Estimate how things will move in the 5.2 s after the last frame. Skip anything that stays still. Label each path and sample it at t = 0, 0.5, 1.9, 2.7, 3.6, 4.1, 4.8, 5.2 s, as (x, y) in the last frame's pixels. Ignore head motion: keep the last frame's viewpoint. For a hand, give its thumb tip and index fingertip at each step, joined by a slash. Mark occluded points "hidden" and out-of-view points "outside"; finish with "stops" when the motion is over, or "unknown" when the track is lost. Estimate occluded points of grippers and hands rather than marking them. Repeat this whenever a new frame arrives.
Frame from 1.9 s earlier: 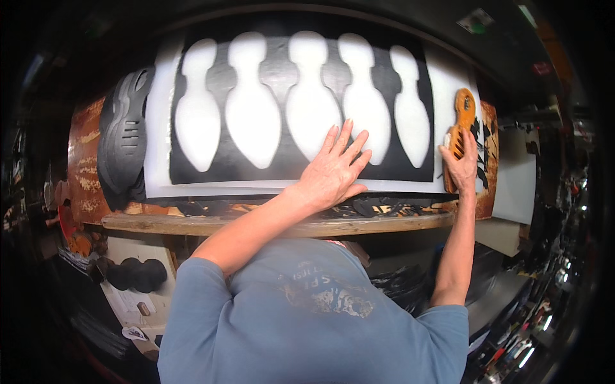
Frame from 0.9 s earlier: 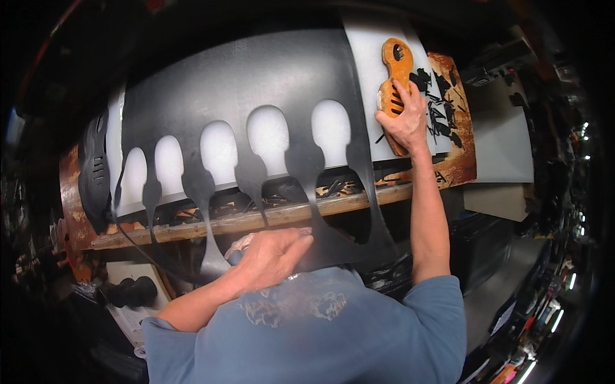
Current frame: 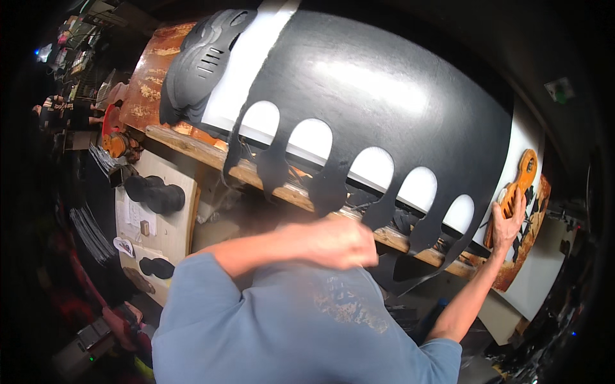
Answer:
orange sole-shaped cutting die: (513, 194) (516, 197) (269, 40) (263, 45) (264, 62) stops
black rubber sheet with cutouts: (365, 130) (376, 111) (379, 100) (388, 119) stops
sliding press table with white cutting board: (346, 154) (346, 154) (346, 154) (346, 154) (346, 154) (355, 142) (357, 145) (341, 144)
left hand: (366, 263)/(366, 256) (273, 83)/(258, 75) (258, 92)/(253, 85) (255, 91)/(253, 81) (244, 131)/(240, 117) (255, 151)/(253, 151) (257, 132)/(250, 141) (261, 136)/(254, 142)
right hand: (496, 204)/(519, 187) (506, 206)/(523, 190) (281, 96)/(297, 49) (279, 115)/(300, 50) (308, 131)/(329, 94) (314, 125)/(330, 100) (438, 212)/(433, 223) (425, 203)/(424, 218)

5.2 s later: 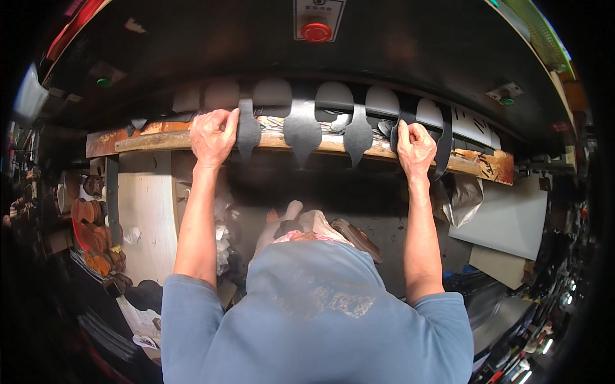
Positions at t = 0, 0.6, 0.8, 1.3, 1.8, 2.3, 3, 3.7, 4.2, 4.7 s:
orange sole-shaped cutting die: (239, 28) (239, 28) (239, 28) (234, 22) (240, 5) (262, 14) (262, 22) (313, 17) (325, 23) (295, 30)
sliding press table with white cutting board: (303, 130) (292, 115) (264, 109) (260, 89) stops
black slotted rubber sole: hidden hidden hidden hidden hidden (281, 44) (207, 71) (162, 73) stops
left hand: (235, 111)/(229, 121) (251, 118)/(243, 125) (256, 124)/(247, 132) (220, 66)/(220, 49) (231, 77)/(234, 60) (280, 70)/(277, 49) (175, 84)/(176, 77) (299, 53)/(291, 31) (290, 87)/(296, 60) (273, 79)/(272, 57)
right hand: (402, 123)/(407, 137) (428, 116)/(426, 135) (383, 78)/(385, 87) (241, 68)/(259, 33) (269, 29)/(285, 19) (283, 38)/(292, 36) (281, 40)/(290, 44) (338, 41)/(335, 41) (330, 49)/(347, 38) (289, 68)/(295, 36)

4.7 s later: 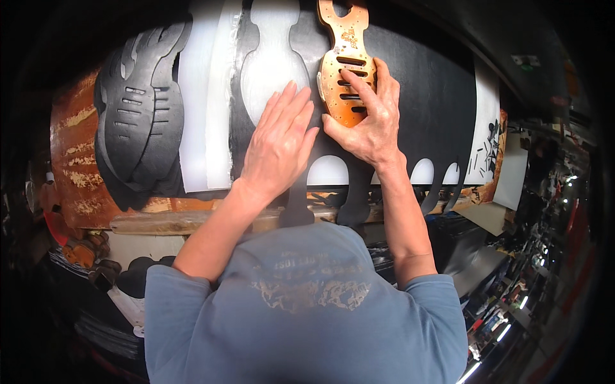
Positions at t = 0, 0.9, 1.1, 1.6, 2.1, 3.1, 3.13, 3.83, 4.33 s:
orange sole-shaped cutting die: (348, 65) (338, 96) (336, 108) hidden hidden (349, 71) (348, 68) (397, 82) (406, 95)
sliding press table with white cutting board: (293, 144) (327, 153) (335, 163) (343, 179) (333, 177) (320, 141) stops
left hand: (309, 131)/(311, 103) (295, 196)/(293, 201) (289, 189)/(286, 196) (288, 179)/(282, 186) (320, 187)/(316, 191) (311, 121)/(317, 103) (312, 105)/(317, 85) (317, 79)/(312, 53) (394, 167)/(390, 129)
right hand: (331, 116)/(345, 70) (347, 124)/(371, 85) (489, 137)/(482, 133) (452, 164)/(444, 165) (417, 165)/(419, 170) (326, 118)/(363, 67) (326, 116)/(360, 65) (420, 142)/(404, 81) (420, 141)/(400, 93)

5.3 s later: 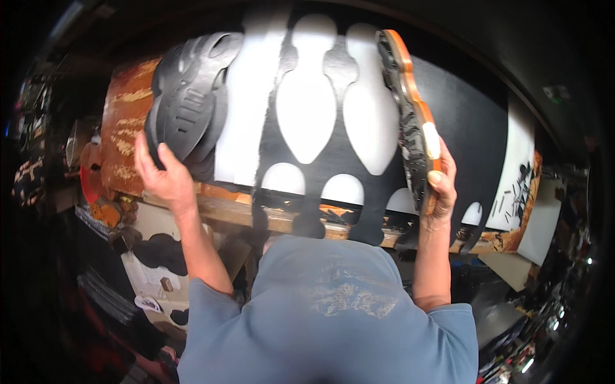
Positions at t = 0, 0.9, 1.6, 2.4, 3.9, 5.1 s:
orange sole-shaped cutting die: (415, 120) (453, 134) (424, 111) (402, 126) (402, 126) (446, 117)
sliding press table with white cutting board: (327, 154) (327, 154) (327, 154) (364, 180) (371, 171) (346, 158)
left hand: (161, 140)/(148, 127) (389, 233)/(404, 214) (371, 166)/(376, 144) (335, 210)/(333, 215) (337, 198)/(323, 202) (395, 101)/(402, 81)
right hand: (433, 173)/(419, 124) (449, 182)/(462, 139) (405, 152)/(425, 118) (460, 164)/(471, 150) (447, 207)/(448, 207) (446, 153)/(454, 109)

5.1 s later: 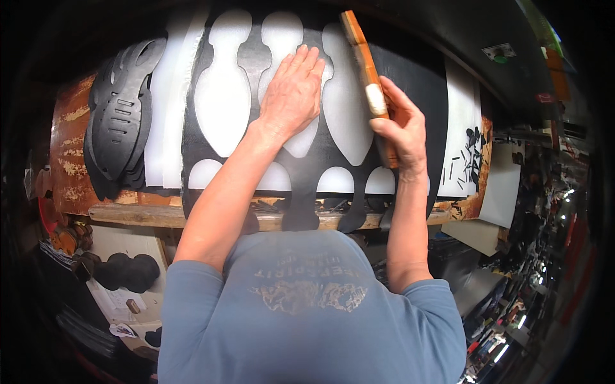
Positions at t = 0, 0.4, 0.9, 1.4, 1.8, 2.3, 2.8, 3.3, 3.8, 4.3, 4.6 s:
orange sole-shaped cutting die: (371, 88) (408, 106) (399, 110) (370, 112) (398, 127) (383, 134) (384, 121) stops
black slotted rubber sole: hidden (393, 119) (387, 110) (320, 121) (219, 80) (209, 86) (226, 105) (228, 106) (229, 101) (194, 106) (106, 118)
small black oval rubber scrap: hidden hidden hidden hidden (268, 30) (257, 34) (250, 43) (255, 42) (281, 25) (305, 13) hidden
left hand: (314, 81)/(319, 60) (328, 83)/(318, 59) (379, 167)/(381, 131) (290, 115)/(296, 108) (170, 110)/(182, 104) (175, 122)/(176, 104) (207, 129)/(213, 121) (207, 130)/(215, 125) (204, 128)/(211, 123) (173, 137)/(180, 134) (95, 142)/(87, 134)
right hand: (371, 123)/(379, 79) (418, 138)/(402, 103) (403, 142)/(394, 108) (379, 163)/(374, 112) (399, 180)/(398, 132) (392, 147)/(394, 135) (247, 90)/(249, 42) (251, 65)/(247, 52) (254, 45)/(253, 38) (315, 3)/(302, 16) (467, 77)/(456, 82)

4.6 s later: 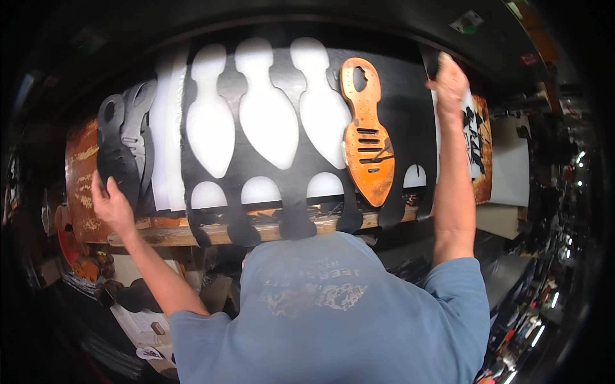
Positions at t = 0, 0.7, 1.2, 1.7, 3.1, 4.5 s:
orange sole-shaped cutting die: (367, 134) (378, 127) (518, 144) (484, 138) (500, 156) (484, 157)
black slotted rubber sole: (115, 154) (134, 137) (134, 137) (134, 137) hidden hidden
left hand: (108, 175)/(100, 169) (320, 91)/(326, 71) (314, 85)/(314, 68) (302, 76)/(308, 68) (427, 179)/(436, 170) (440, 158)/(445, 155)
right hand: (441, 57)/(432, 66) (342, 177)/(370, 131) (522, 184)/(497, 126) (487, 159)/(465, 135) (505, 208)/(476, 148) (482, 184)/(451, 148)

